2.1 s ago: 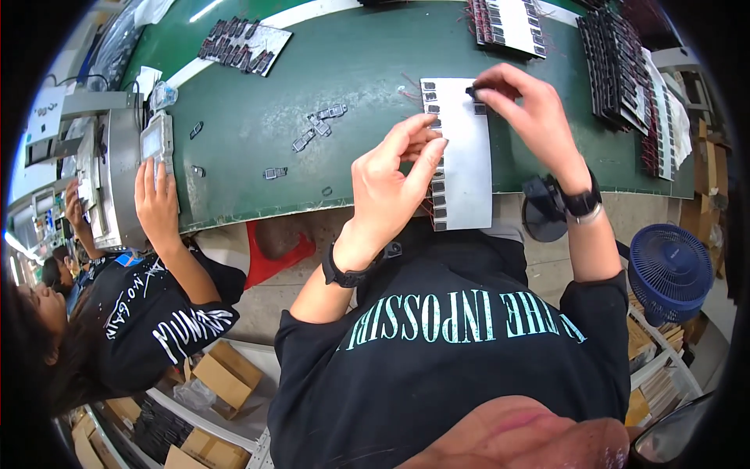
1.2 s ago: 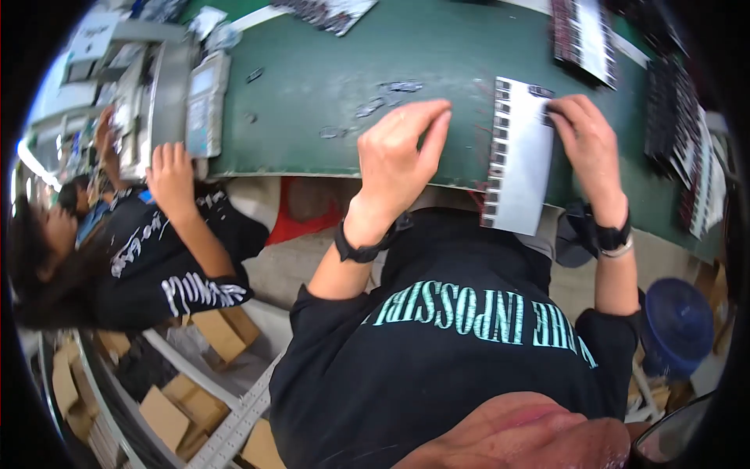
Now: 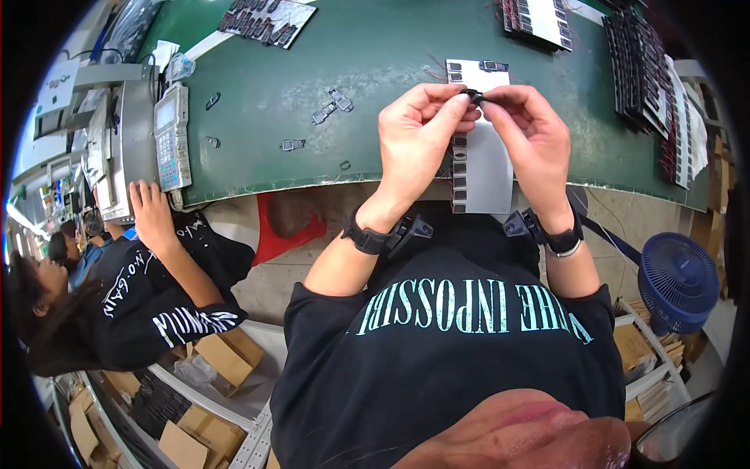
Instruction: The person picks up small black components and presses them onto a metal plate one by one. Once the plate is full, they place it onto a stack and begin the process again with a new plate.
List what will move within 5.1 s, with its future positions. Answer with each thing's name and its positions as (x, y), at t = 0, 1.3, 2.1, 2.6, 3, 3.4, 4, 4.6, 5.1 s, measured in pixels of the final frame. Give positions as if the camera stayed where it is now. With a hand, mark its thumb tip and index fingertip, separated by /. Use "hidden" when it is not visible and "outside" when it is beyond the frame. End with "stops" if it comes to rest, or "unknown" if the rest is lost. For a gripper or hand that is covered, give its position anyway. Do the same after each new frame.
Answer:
small black plastic housing: (468, 95) (504, 170) (442, 21) stops
small black plastic housing: (341, 100) (341, 100) (341, 100) (367, 104) (374, 114) (362, 90) (427, 84) (427, 85) (433, 83)
small black wired speaker: hidden hidden (520, 117) (516, 116) (507, 111) (479, 68) (437, 79) hidden hidden
left hand: (459, 97)/(463, 87) (491, 172)/(488, 156) (411, 141)/(413, 129) (369, 125)/(353, 110) (375, 134)/(364, 118) (353, 95)/(350, 83) (419, 89)/(419, 66) (415, 83)/(419, 65) (416, 79)/(422, 69)
right hand: (491, 109)/(487, 90) (516, 166)/(519, 146) (525, 129)/(523, 116) (522, 128)/(521, 116) (517, 120)/(516, 107) (485, 72)/(481, 56) (442, 75)/(433, 66) stops

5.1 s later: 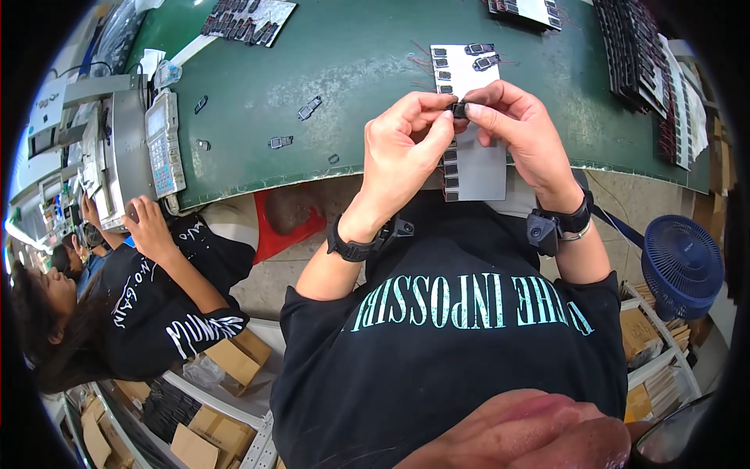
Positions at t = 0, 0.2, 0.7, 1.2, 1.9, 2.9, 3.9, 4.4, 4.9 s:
small black plastic housing: (458, 109) (461, 111) (462, 113) (468, 111) (488, 140) (490, 162) (476, 127) (472, 121) (495, 124)
left hand: (448, 115)/(452, 101) (451, 117)/(452, 105) (454, 120)/(457, 109) (456, 117)/(459, 111) (478, 150)/(478, 142) (476, 172)/(477, 160) (465, 135)/(458, 127) (460, 128)/(456, 120) (482, 140)/(470, 129)
right hand: (471, 113)/(465, 104) (473, 113)/(470, 108) (472, 115)/(470, 104) (483, 117)/(481, 105) (498, 150)/(497, 138) (507, 169)/(497, 146) (496, 140)/(496, 129) (488, 125)/(485, 106) (523, 131)/(516, 115)

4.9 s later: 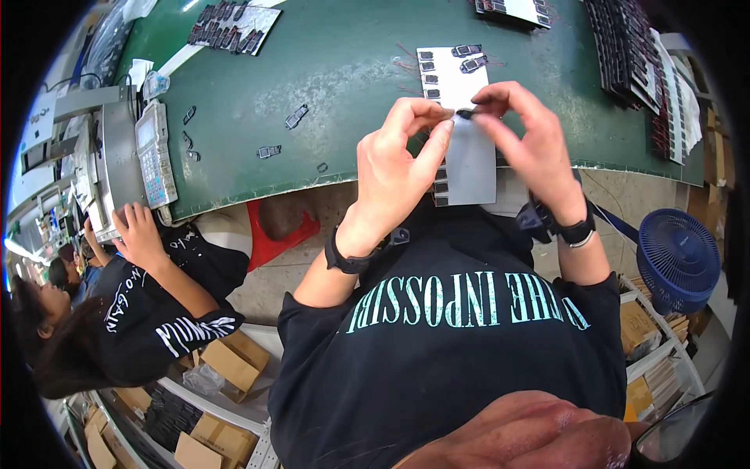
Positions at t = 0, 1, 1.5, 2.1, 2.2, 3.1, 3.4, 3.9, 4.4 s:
small black plastic housing: (464, 114) (486, 97) (471, 105) stops
small black plastic housing: (296, 116) (296, 116) (296, 116) (316, 108) (314, 103) (391, 74) (401, 80) (407, 92) (414, 100)
small black wired speaker: (425, 55) (425, 55) (425, 55) (447, 58) (442, 54) (446, 77) (413, 83) hidden hidden
left hand: (448, 127)/(436, 118) (477, 201)/(476, 194) (465, 216)/(463, 210) (296, 145)/(286, 135) (284, 142)/(275, 132) (346, 111)/(338, 96) (358, 110)/(353, 94) (364, 110)/(365, 94) (377, 115)/(378, 101)
right hand: (489, 117)/(481, 101) (495, 110)/(493, 95) (484, 121)/(469, 101) (432, 80)/(425, 68) (425, 70)/(421, 59) (410, 92)/(405, 80) (386, 100)/(380, 89) (381, 101)/(375, 91) (389, 111)/(376, 90)

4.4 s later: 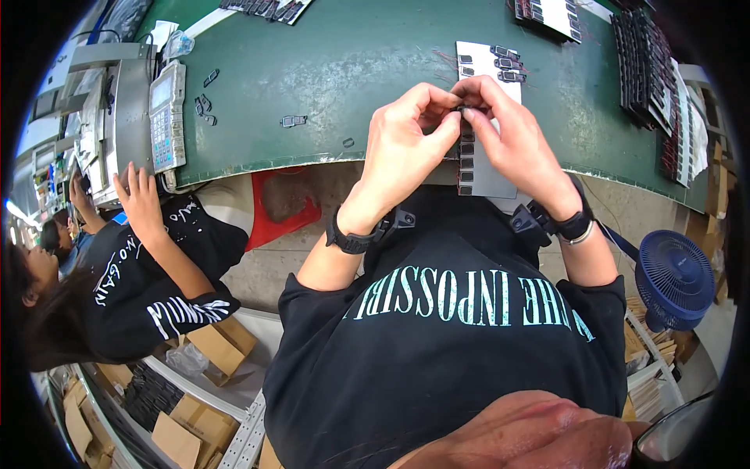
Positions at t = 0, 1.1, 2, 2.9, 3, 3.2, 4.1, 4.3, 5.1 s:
small black plastic housing: (459, 108) (490, 65) (495, 75) (495, 75) (495, 75) (495, 75) (495, 75) (495, 75) (489, 56)
small black plastic housing: (293, 121) hidden (370, 136) (469, 115) (469, 110) (472, 110) (468, 108) (469, 107) (540, 73)
small black wired speaker: (465, 60) hidden (544, 198) (488, 121) (488, 115) hidden hidden hidden hidden
left hand: (453, 117)/(454, 103) (331, 125)/(332, 110) (383, 174)/(378, 160) (460, 132)/(463, 112) (460, 126)/(462, 106) (461, 107)/(462, 96) (460, 106)/(461, 108) (459, 104)/(459, 103) (483, 51)/(483, 43)
right hand: (465, 115)/(455, 90) (499, 90)/(492, 77) (545, 191)/(545, 174) (491, 123)/(486, 112) (494, 116)/(490, 104) (497, 122)/(497, 110) (484, 111)/(479, 101) (480, 108)/(473, 94) (550, 81)/(549, 72)

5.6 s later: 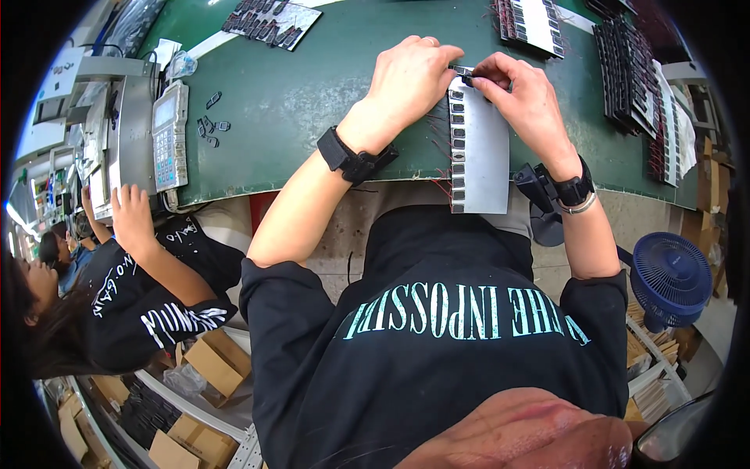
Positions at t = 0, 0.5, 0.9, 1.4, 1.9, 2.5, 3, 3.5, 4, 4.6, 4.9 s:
small black plastic housing: (462, 69) (475, 106) (461, 106) (436, 105) stops
small black plastic housing: (466, 80) (482, 140) (476, 161) (433, 123) stops
small black plastic housing: hidden hidden hidden hidden hidden hidden hidden (313, 117) (422, 158) (428, 165) (432, 170)
small black wired speaker: hidden hidden hidden (450, 136) (448, 118) (497, 148) (495, 160) (472, 160) (434, 157) hidden hidden
left hand: (449, 71)/(450, 65) (466, 121)/(470, 113) (467, 145)/(467, 137) (412, 122)/(411, 113) (252, 146)/(213, 134) (228, 130)/(197, 113) (317, 137)/(301, 102) (311, 127)/(310, 121) (411, 170)/(416, 148) (424, 175)/(430, 152) (426, 179)/(431, 160)
right hand: (478, 81)/(482, 72) (490, 139)/(492, 129) (484, 161)/(487, 155) (461, 145)/(465, 135) (445, 126)/(449, 117) (498, 158)/(492, 143) (497, 165)/(494, 152) (477, 170)/(471, 157) (435, 159)/(430, 152) (442, 167)/(440, 156) (443, 173)/(439, 161)

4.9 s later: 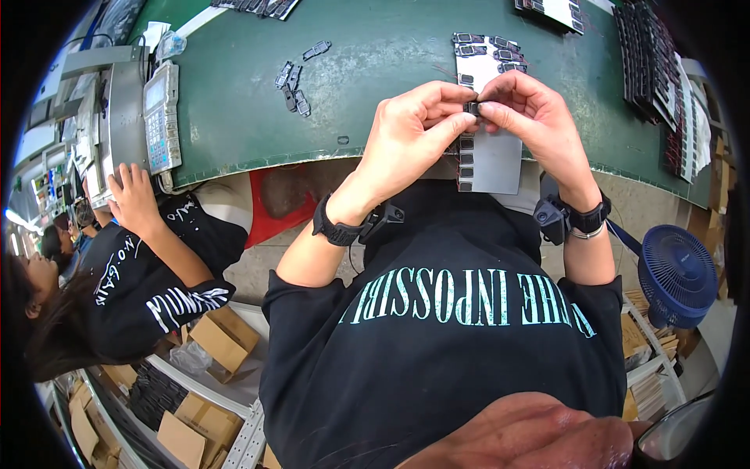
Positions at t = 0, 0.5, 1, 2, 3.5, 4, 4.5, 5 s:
small black plastic housing: (471, 108) (488, 129) (504, 86) hidden (471, 56) stops
small black plastic housing: (316, 49) (316, 49) (316, 49) (327, 48) (452, 68) (464, 82) (480, 103) (497, 138)
left hand: (465, 117)/(468, 97) (485, 141)/(486, 121) (476, 139)/(473, 114) (324, 51)/(329, 39) (437, 65)/(448, 60) (451, 80)/(462, 75) (467, 100)/(477, 92) (488, 142)/(486, 126)
right hand: (485, 111)/(479, 99) (495, 137)/(493, 111) (510, 92)/(510, 79) (479, 81)/(476, 65) (465, 67)/(460, 60) (478, 81)/(473, 73) (494, 99)/(491, 83) (504, 144)/(501, 133)

